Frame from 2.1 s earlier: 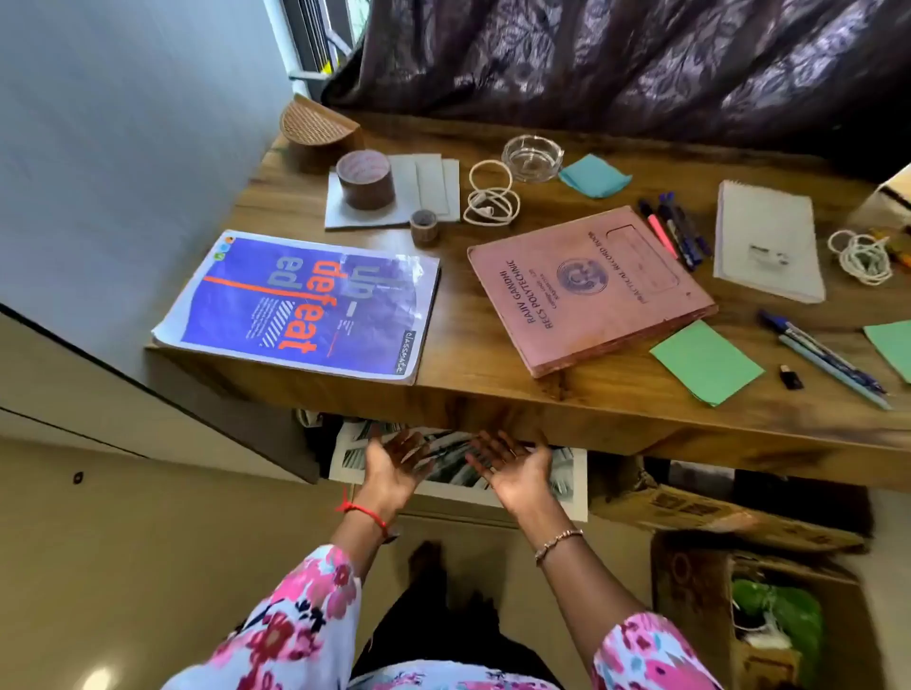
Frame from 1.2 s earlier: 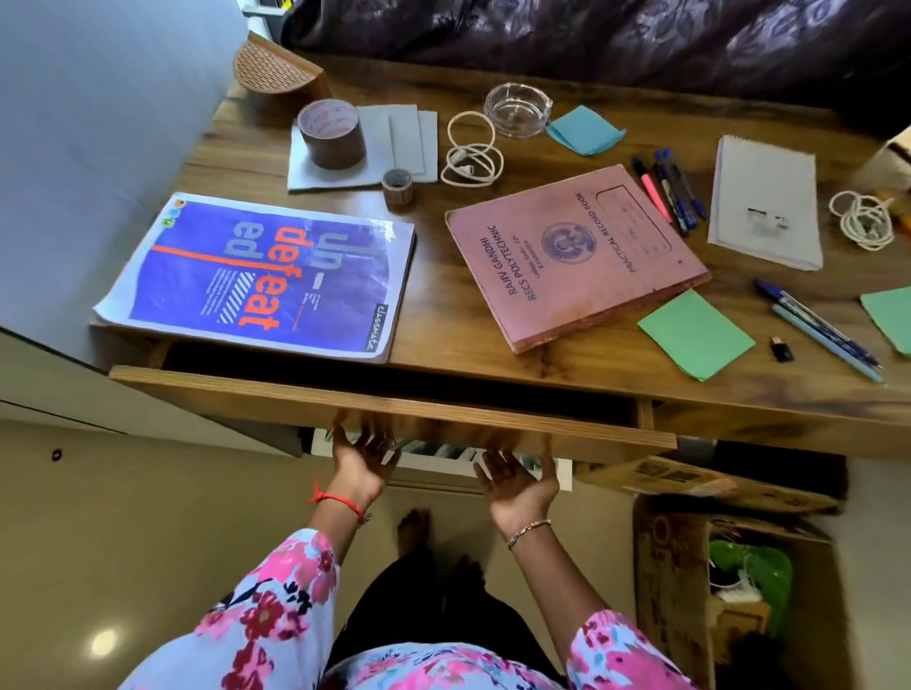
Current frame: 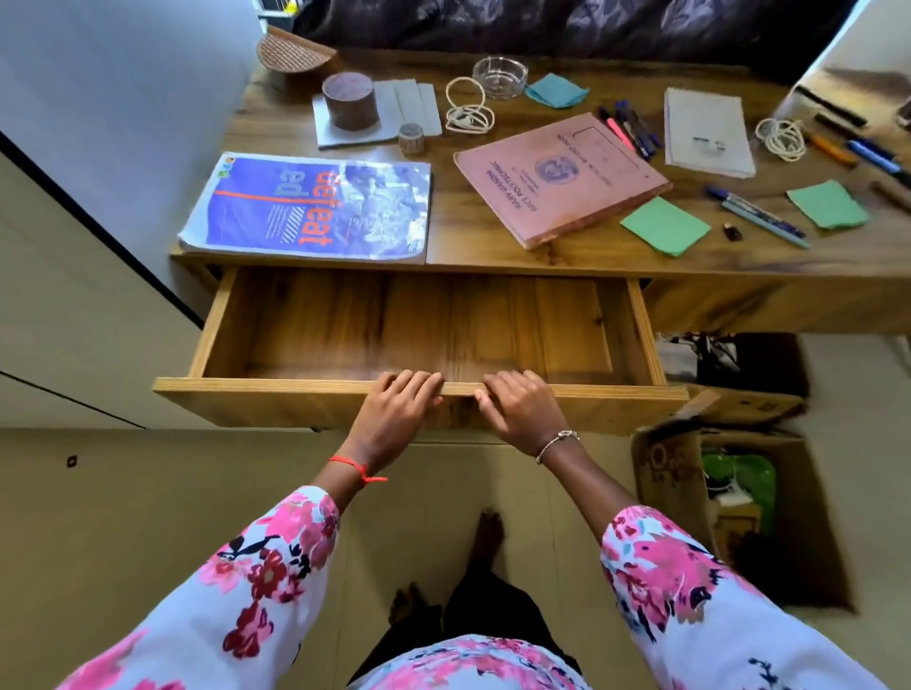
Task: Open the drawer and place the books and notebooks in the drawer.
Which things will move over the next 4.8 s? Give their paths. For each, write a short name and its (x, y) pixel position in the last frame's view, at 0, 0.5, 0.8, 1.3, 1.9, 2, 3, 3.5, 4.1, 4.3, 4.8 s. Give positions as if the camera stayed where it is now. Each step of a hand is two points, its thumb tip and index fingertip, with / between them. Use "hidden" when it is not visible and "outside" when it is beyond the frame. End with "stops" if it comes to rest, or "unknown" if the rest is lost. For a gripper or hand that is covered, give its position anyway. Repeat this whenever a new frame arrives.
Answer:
wooden desk drawer: (424, 341) (416, 398) (415, 428) (417, 468) (415, 459) (400, 437) stops
purple 'undefeated' notebook: (313, 208) (313, 208) (313, 208) (313, 208) (313, 208) (313, 208) (320, 208) (323, 236) (346, 327) (362, 365) (360, 347)
left hand: (436, 392)/(433, 375) (403, 518)/(433, 483) (399, 582)/(430, 547) (411, 681)/(425, 638) (408, 653)/(419, 629) (403, 602)/(415, 581) (245, 228)/(196, 220) (217, 234)/(193, 246) (232, 346)/(223, 326) (256, 381)/(250, 367) (293, 367)/(255, 337)
right hand: (479, 389)/(488, 389) (471, 505)/(493, 480) (473, 570)/(494, 539) (479, 660)/(496, 622) (484, 623)/(499, 650) (480, 600)/(501, 634) (401, 229)/(422, 236) (415, 273)/(423, 266) (452, 356)/(472, 332) (445, 387)/(484, 373) (450, 373)/(469, 357)

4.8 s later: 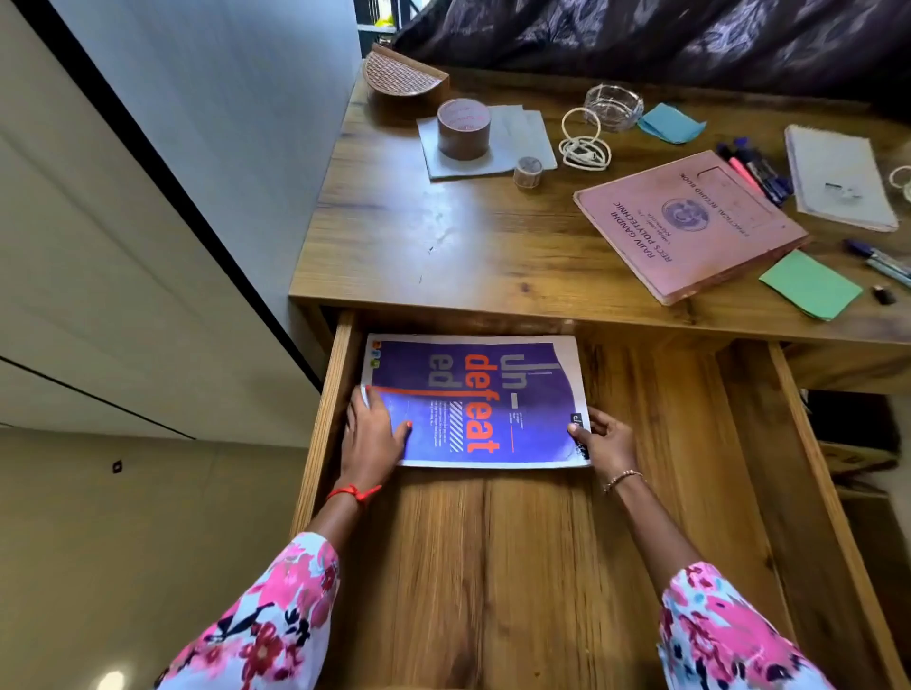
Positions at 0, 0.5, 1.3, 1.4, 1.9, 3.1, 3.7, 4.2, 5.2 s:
purple 'undefeated' notebook: (474, 400) (452, 399) stops
pink practical record book: (688, 222) (688, 222) (684, 224) (683, 222) (676, 226) (667, 304) (717, 499) (685, 449) (667, 427)
left hand: (407, 420)/(365, 383) (512, 347)/(510, 312) (686, 275)/(623, 232) (696, 279)/(620, 237) (704, 296)/(625, 237) (548, 325)/(565, 284) (615, 402)/(617, 355) (634, 499)/(614, 421) (732, 546)/(697, 444)
right hand: (569, 433)/(584, 414) (635, 346)/(634, 334) (765, 229)/(787, 207) (761, 226)/(782, 208) (746, 225)/(771, 209) (807, 324)/(795, 329) (758, 627)/(724, 569) (687, 532)/(690, 518) (745, 496)/(741, 490)

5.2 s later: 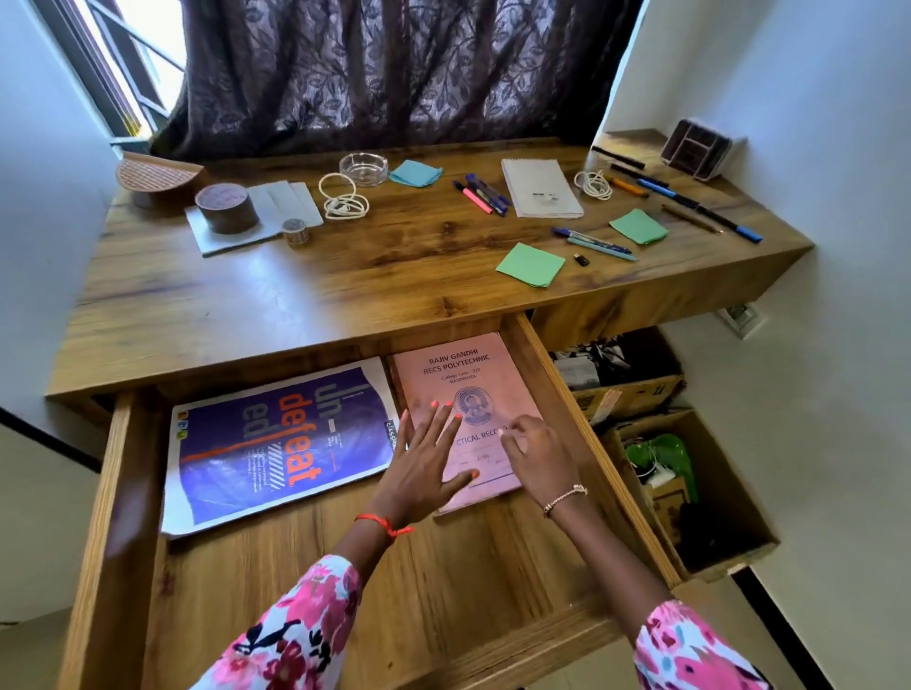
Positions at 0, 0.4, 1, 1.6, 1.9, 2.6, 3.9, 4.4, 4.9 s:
white spiral notepad: (541, 188) (541, 188) (541, 188) (541, 188) (541, 188) (544, 188) (559, 215) (549, 346) (541, 477)
left hand: (483, 470)/(461, 404) (586, 410)/(547, 348) (710, 302)/(643, 262) (609, 233)/(576, 222) (585, 212)/(559, 206) (534, 187)/(516, 192) (554, 204)/(536, 201) (541, 339)/(518, 318) (520, 514)/(519, 490)
right hand: (502, 431)/(507, 429) (588, 385)/(595, 356) (740, 307)/(732, 309) (665, 229)/(659, 230) (637, 207)/(634, 216) (568, 188)/(570, 195) (591, 209)/(587, 209) (596, 341)/(589, 331) (590, 462)/(577, 437)

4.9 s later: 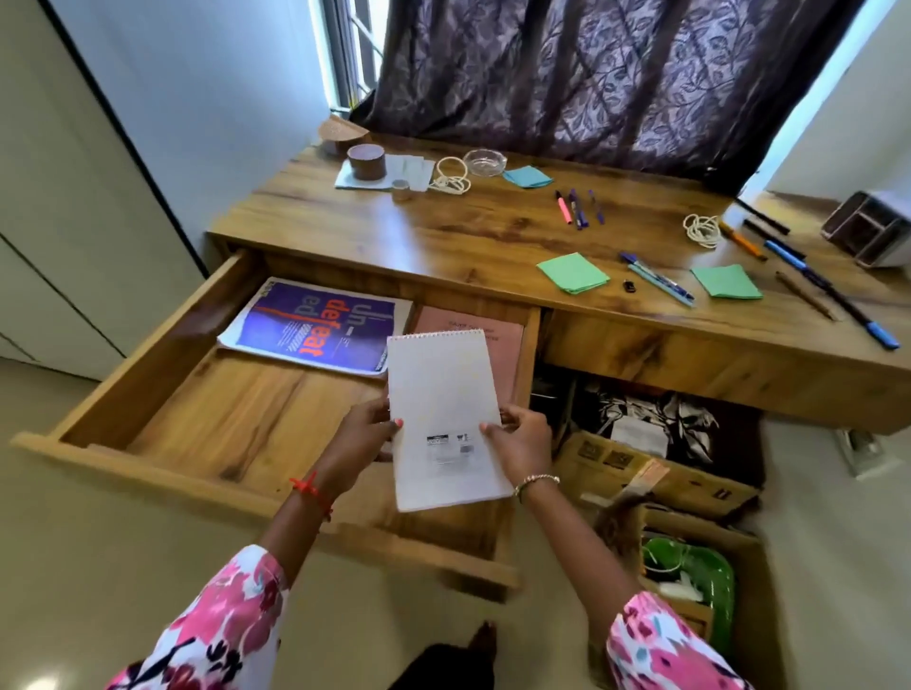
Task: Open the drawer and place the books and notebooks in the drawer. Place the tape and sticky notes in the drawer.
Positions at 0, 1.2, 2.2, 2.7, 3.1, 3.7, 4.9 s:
white spiral notepad: (447, 418) (268, 420) stops
small tape roll: (400, 189) (400, 189) (400, 189) (400, 189) (400, 189) (400, 189) (382, 200)
left hand: (398, 420)/(411, 406) (223, 452)/(233, 380) (229, 436)/(225, 374) (267, 363)/(274, 314) (298, 282)/(302, 244) (325, 241)/(337, 220) (331, 249)/(336, 222)
right hand: (484, 420)/(492, 401) (276, 382)/(281, 365) (276, 434)/(288, 386) (320, 381)/(332, 367) (345, 294)/(350, 295) (389, 209)/(395, 204) (378, 208)/(384, 203)

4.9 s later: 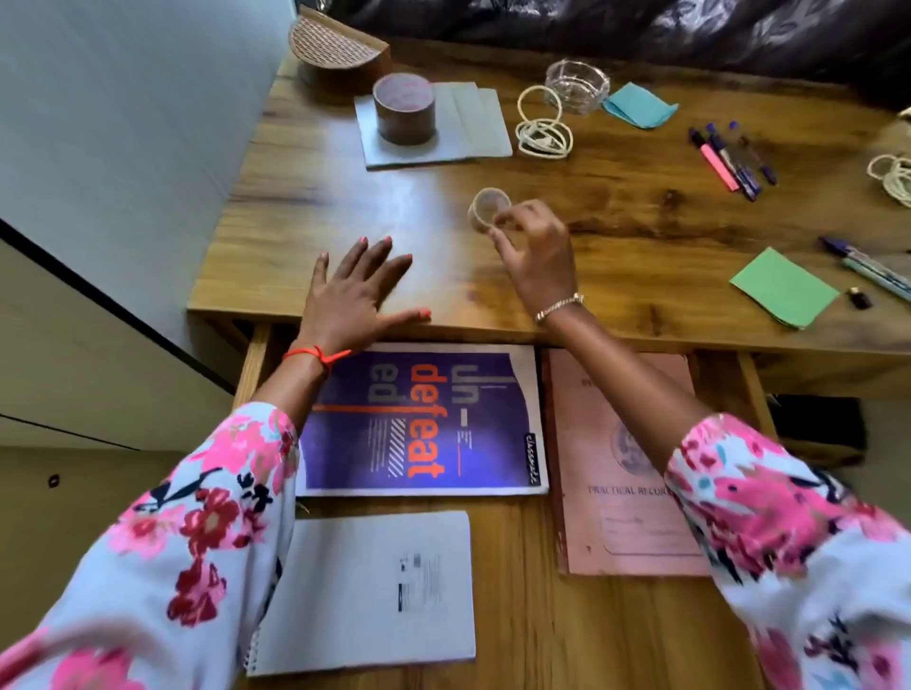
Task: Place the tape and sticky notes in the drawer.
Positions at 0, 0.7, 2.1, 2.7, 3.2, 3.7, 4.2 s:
small tape roll: (490, 209) (516, 542) hidden hidden (515, 549) stops
large brown tape roll: (404, 108) (404, 108) (404, 108) (408, 95) (505, 350) (596, 669) outside
left hand: (428, 315)/(407, 250) outside/(421, 588) (393, 296)/(371, 223) (395, 295)/(373, 223) (437, 423)/(397, 328) outside/(481, 679) outside
right hand: (496, 230)/(501, 218) (520, 569)/(523, 556) (409, 147)/(427, 95) (418, 114)/(427, 103) (534, 398)/(539, 387) outside outside

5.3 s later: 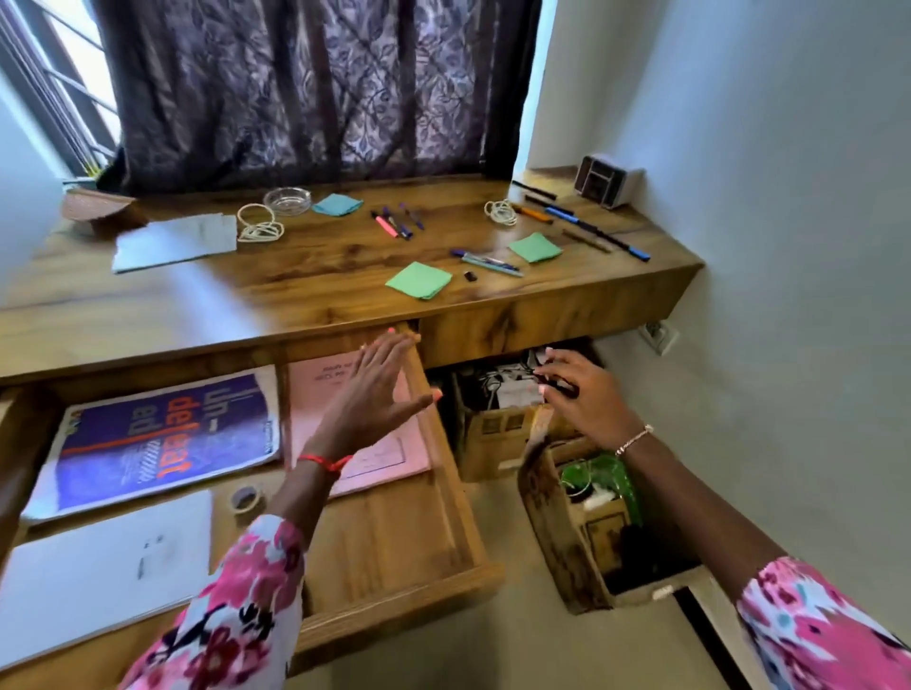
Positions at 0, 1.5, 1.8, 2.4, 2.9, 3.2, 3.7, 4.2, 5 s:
green sticky note pad: (535, 248) (535, 248) (532, 249) (518, 219) (404, 257) (373, 425) (409, 533) (425, 541) (425, 541)
left hand: (442, 393)/(417, 334) (528, 280)/(509, 255) (531, 297)/(516, 275) (522, 300)/(505, 271) (430, 392)/(395, 363) (378, 491)/(333, 464) (365, 533)/(327, 504) (370, 512)/(326, 490) (434, 324)/(391, 304)
right hand: (541, 389)/(535, 374) (554, 246)/(560, 244) (539, 245)/(544, 228) (536, 218)/(535, 212) (424, 255)/(426, 240) (384, 399)/(380, 386) (400, 506)/(387, 500) (401, 489)/(395, 479) (415, 294)/(434, 267)

